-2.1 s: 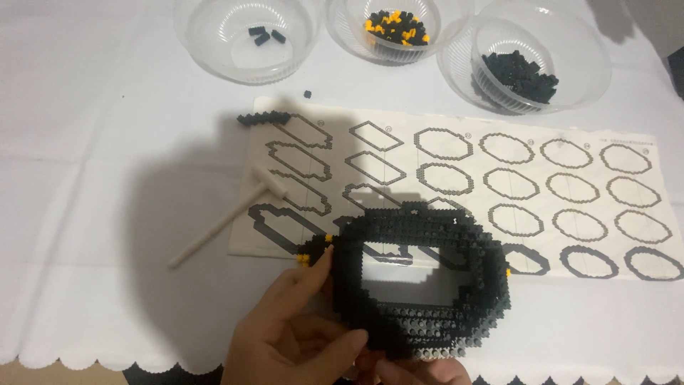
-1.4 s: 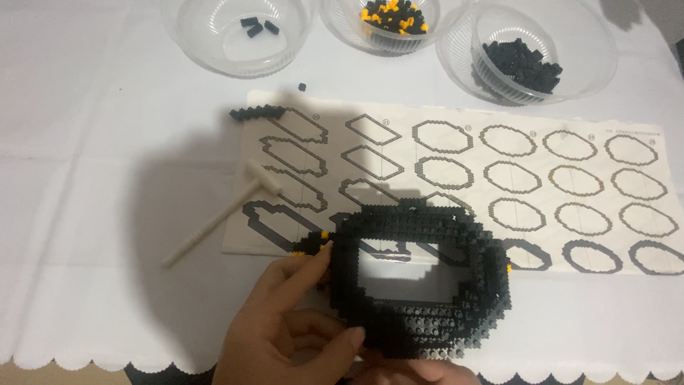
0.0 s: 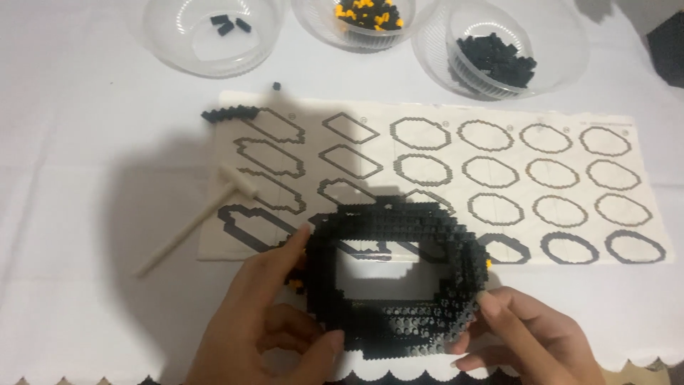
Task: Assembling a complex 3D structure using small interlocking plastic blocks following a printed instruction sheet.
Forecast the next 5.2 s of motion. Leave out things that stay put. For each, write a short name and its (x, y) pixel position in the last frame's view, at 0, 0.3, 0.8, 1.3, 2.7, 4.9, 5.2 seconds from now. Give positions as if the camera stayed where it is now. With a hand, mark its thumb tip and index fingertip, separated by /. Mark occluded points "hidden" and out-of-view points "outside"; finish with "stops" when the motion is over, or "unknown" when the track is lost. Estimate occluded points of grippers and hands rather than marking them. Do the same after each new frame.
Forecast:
left hand: (336, 335)/(303, 225) (333, 339)/(304, 228) (331, 337)/(306, 231) (332, 336)/(309, 232) (332, 344)/(309, 230) (315, 303)/(309, 231) (331, 282)/(318, 207)
right hand: (501, 298)/(515, 302) (500, 309)/(507, 312) (480, 316)/(480, 322) (472, 313)/(465, 323) (480, 358)/(474, 335) unknown

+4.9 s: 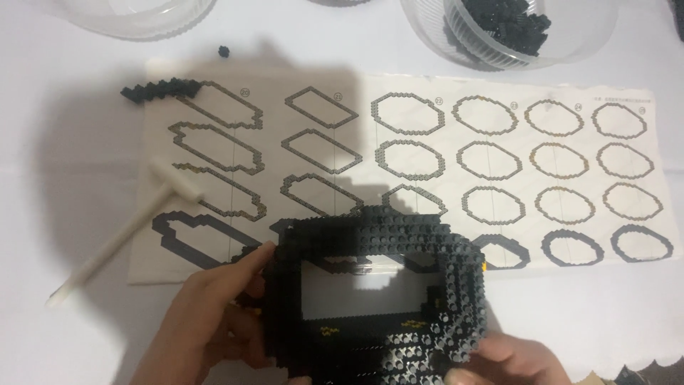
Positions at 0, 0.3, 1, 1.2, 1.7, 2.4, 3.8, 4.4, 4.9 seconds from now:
left hand: (286, 325)/(280, 234) (304, 303)/(288, 207) (323, 301)/(285, 184) (320, 308)/(276, 180) (273, 304)/(265, 216) (280, 304)/(273, 221) (292, 301)/(275, 217) (349, 218)/(364, 199) (323, 199)/(330, 198)

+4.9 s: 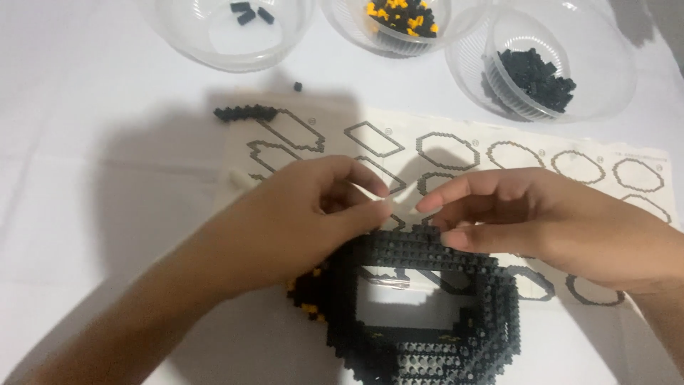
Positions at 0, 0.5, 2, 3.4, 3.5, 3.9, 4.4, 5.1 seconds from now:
black and yellow block structure: (417, 306) (418, 312) (426, 292) (392, 259) (392, 262) (396, 262) (432, 276) (427, 242)
small white plastic mallet: (237, 182) (237, 182) (237, 182) (237, 182) (237, 182) (237, 182) (237, 182) (207, 197)
left hand: (390, 210)/(387, 211) (372, 236)/(377, 209) (377, 269)/(377, 221) (372, 252)/(373, 241) (377, 260)/(372, 244) (383, 260)/(373, 242) (384, 238)/(375, 205) (199, 221)/(199, 196)
right hand: (456, 239)/(415, 215) (404, 238)/(374, 219) (410, 255)/(384, 225) (395, 277)/(383, 258) (401, 279)/(381, 261) (404, 276)/(385, 249) (402, 233)/(390, 206) (445, 376)/(411, 329)

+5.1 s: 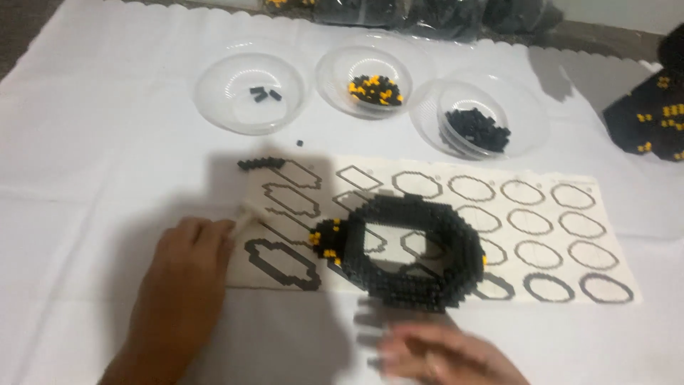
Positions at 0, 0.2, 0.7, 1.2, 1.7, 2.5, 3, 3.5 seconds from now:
black and yellow block structure: (406, 251) (406, 251) (406, 251) (442, 277) (453, 273) (455, 271) (450, 270) (448, 271)
small white plastic mallet: (239, 225) (291, 227) (407, 282) (306, 229) (243, 276) hidden hidden hidden
left hand: (232, 243)/(232, 226) (264, 256)/(287, 230) (371, 298)/(394, 282) (296, 247)/(297, 225) (432, 210)/(417, 223) (496, 195)/(490, 196) (490, 197)/(479, 188) (484, 203)/(477, 191)
right hand: (430, 363)/(402, 330) (422, 343)/(386, 309) (417, 335)/(387, 317) (494, 314)/(460, 322) (533, 268)/(517, 311) (525, 232)/(514, 226) (519, 227)/(500, 214) (515, 227)/(505, 209)

